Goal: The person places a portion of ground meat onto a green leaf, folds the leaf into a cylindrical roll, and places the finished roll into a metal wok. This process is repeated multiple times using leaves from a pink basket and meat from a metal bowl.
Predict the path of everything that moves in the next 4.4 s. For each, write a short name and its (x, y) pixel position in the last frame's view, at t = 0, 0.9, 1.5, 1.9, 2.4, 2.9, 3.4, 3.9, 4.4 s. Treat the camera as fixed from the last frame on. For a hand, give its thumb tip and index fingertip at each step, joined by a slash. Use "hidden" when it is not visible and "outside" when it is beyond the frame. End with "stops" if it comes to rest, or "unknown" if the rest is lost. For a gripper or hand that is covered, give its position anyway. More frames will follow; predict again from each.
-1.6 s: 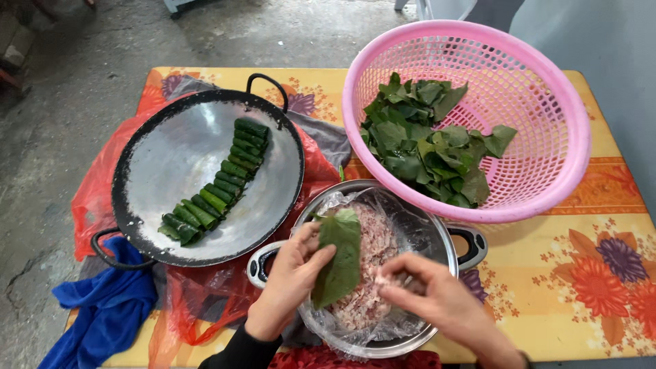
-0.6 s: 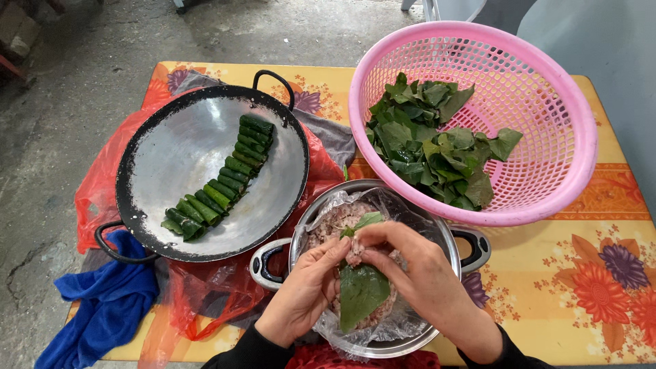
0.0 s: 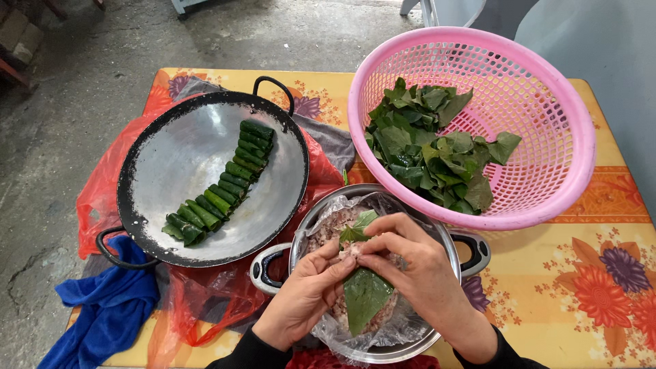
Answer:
green leaf wrapper: (365, 284) (369, 290) (371, 296) (369, 291) (369, 294) (366, 291) (364, 289) (365, 295) (361, 280)
portion of ground meat: (351, 253) (360, 263) (367, 266) (358, 263) (356, 264) (355, 259) (358, 263) (359, 260) (361, 252)
left hand: (353, 260)/(359, 241) (351, 257)/(353, 244) (350, 260)/(357, 244) (349, 256)/(353, 239) (351, 255)/(360, 250) (352, 265)/(365, 251) (352, 270)/(367, 252) (352, 259)/(372, 247) (336, 264)/(355, 236)
right hand: (362, 257)/(363, 254) (365, 251)/(370, 239) (373, 247)/(373, 227) (374, 259)/(364, 250) (356, 266)/(353, 249) (365, 265)/(357, 246) (362, 264)/(359, 254) (351, 274)/(353, 245) (378, 267)/(380, 234)

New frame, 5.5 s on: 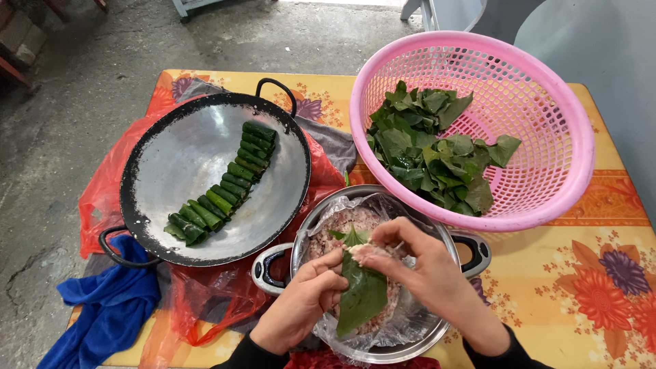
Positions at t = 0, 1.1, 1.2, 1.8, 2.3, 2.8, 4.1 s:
portion of ground meat: (367, 252) (352, 254) (355, 254) (356, 254) (360, 252) (351, 251) (354, 259)
left hand: (348, 283)/(364, 252) (333, 248)/(354, 249) (337, 252)/(343, 253) (332, 249)/(344, 244) (352, 255)/(364, 248) (345, 252)/(353, 252) (353, 265)/(359, 253)
right hand: (367, 258)/(370, 246) (365, 259)/(359, 246) (365, 261)/(362, 242) (362, 259)/(358, 235) (374, 263)/(365, 236) (374, 260)/(365, 237) (375, 268)/(380, 216)

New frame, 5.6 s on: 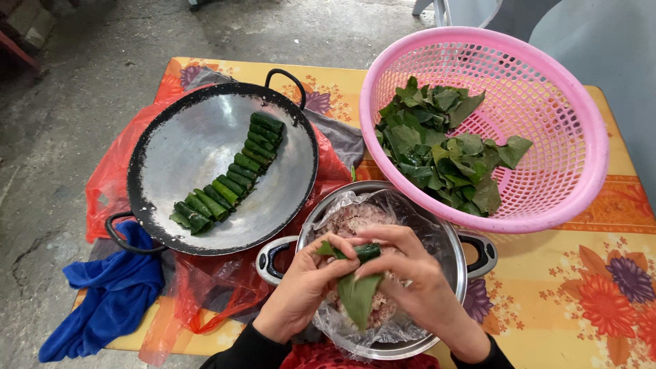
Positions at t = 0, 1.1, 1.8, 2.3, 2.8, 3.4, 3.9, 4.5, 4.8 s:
green leaf wrapper: (358, 279) (354, 244) (339, 255) (271, 144) (279, 144) stops
green leaf wrapper: hidden hidden hidden hidden hidden (399, 139) (405, 133) (396, 196) (344, 219)
left hand: (357, 262)/(350, 259) (358, 258)/(352, 247) (344, 267)/(344, 250) (276, 142)/(268, 145) (286, 149)/(282, 145) (329, 178)/(327, 158) (358, 209)/(358, 193) (376, 221)/(355, 182) (333, 221)/(338, 198)
right hand: (368, 274)/(358, 277) (370, 254)/(374, 239) (360, 263)/(358, 246) (402, 255)/(402, 239) (425, 236)/(418, 232) (403, 141)/(397, 131) (409, 128)/(410, 117) (409, 195)/(410, 186) (400, 225)/(385, 204)

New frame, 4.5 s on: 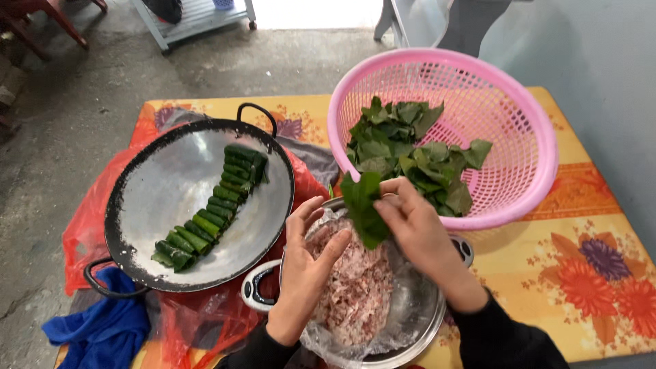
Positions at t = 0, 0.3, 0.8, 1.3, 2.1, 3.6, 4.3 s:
green leaf wrapper: (365, 208) (319, 236) (231, 236) (252, 246) (284, 272) (335, 304) (339, 305)
portion of ground meat: hidden hidden hidden (315, 261) (340, 279) (329, 281) (329, 281)
left hand: (344, 233)/(324, 199) (309, 240)/(312, 217) (231, 241)/(214, 239) (254, 250)/(242, 242) (287, 270)/(285, 252) (324, 280)/(332, 271) (323, 283)/(338, 272)
right hand: (376, 205)/(377, 197) (370, 235)/(355, 217) (322, 280)/(313, 259) (322, 270)/(322, 264) (369, 300)/(365, 295) (339, 288)/(336, 284) (341, 288)/(331, 273)

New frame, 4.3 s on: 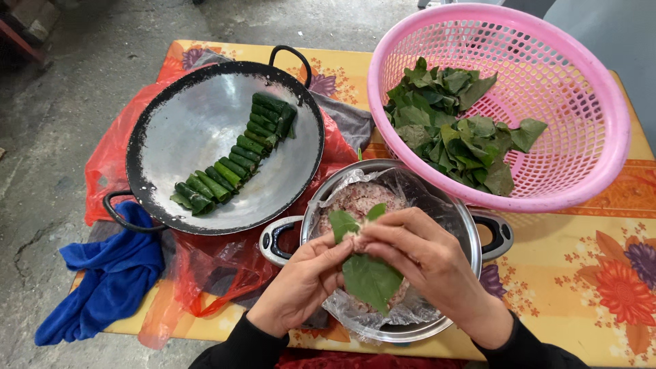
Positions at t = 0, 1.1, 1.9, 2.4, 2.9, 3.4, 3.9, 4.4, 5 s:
green leaf wrapper: (368, 266) (336, 241) (361, 266) (341, 240) (352, 241) (356, 246) (371, 264) (369, 271) (372, 265)
portion of ground meat: (359, 240) (331, 222) (350, 233) (333, 223) (345, 223) (348, 229) (360, 242) (362, 245) (359, 240)
left hand: (351, 242)/(368, 234) (316, 234)/(321, 220) (354, 245)/(362, 225) (325, 239)/(311, 221) (339, 240)/(342, 213) (345, 256)/(349, 217) (363, 270)/(375, 228) (358, 249)/(370, 236) (360, 245)/(364, 242)
right hand: (374, 248)/(365, 230) (381, 232)/(381, 232) (350, 243)/(351, 237) (399, 247)/(396, 224) (404, 242)/(404, 230) (405, 242)/(404, 232) (375, 247)/(365, 243) (367, 255)/(365, 238) (367, 246)/(362, 234)

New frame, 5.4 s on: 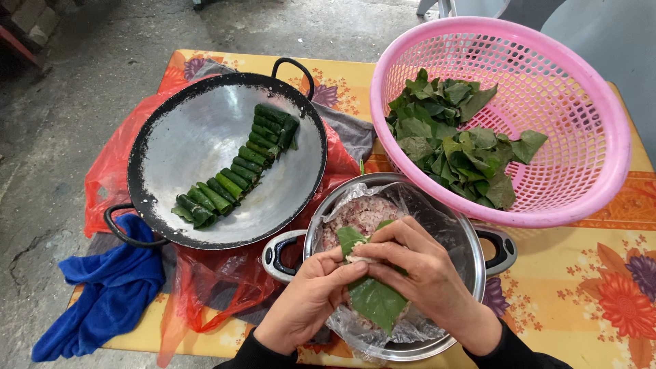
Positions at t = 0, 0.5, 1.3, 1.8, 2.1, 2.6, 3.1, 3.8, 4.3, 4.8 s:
green leaf wrapper: (374, 288) (373, 286) (378, 288) (369, 293) (371, 289) (359, 246) (353, 257) (279, 190) (278, 176) (278, 166)
portion of ground meat: (360, 255) (364, 255) (366, 261) (366, 262) (371, 263) hidden hidden hidden hidden hidden
left hand: (366, 263)/(376, 251) (357, 271)/(364, 254) (349, 263)/(367, 241) (365, 264)/(371, 251) (360, 256)/(372, 248) (367, 259)/(363, 255) (367, 262)/(364, 248) (287, 192)/(276, 185) (272, 163)/(273, 158) (282, 178)/(284, 163)
right hand: (366, 263)/(356, 248) (389, 273)/(380, 248) (394, 262)/(384, 243) (391, 263)/(380, 254) (387, 275)/(378, 255) (381, 255)/(387, 237) (376, 267)/(377, 256) (418, 266)/(413, 250) (449, 281)/(448, 271) (463, 148)/(460, 134)

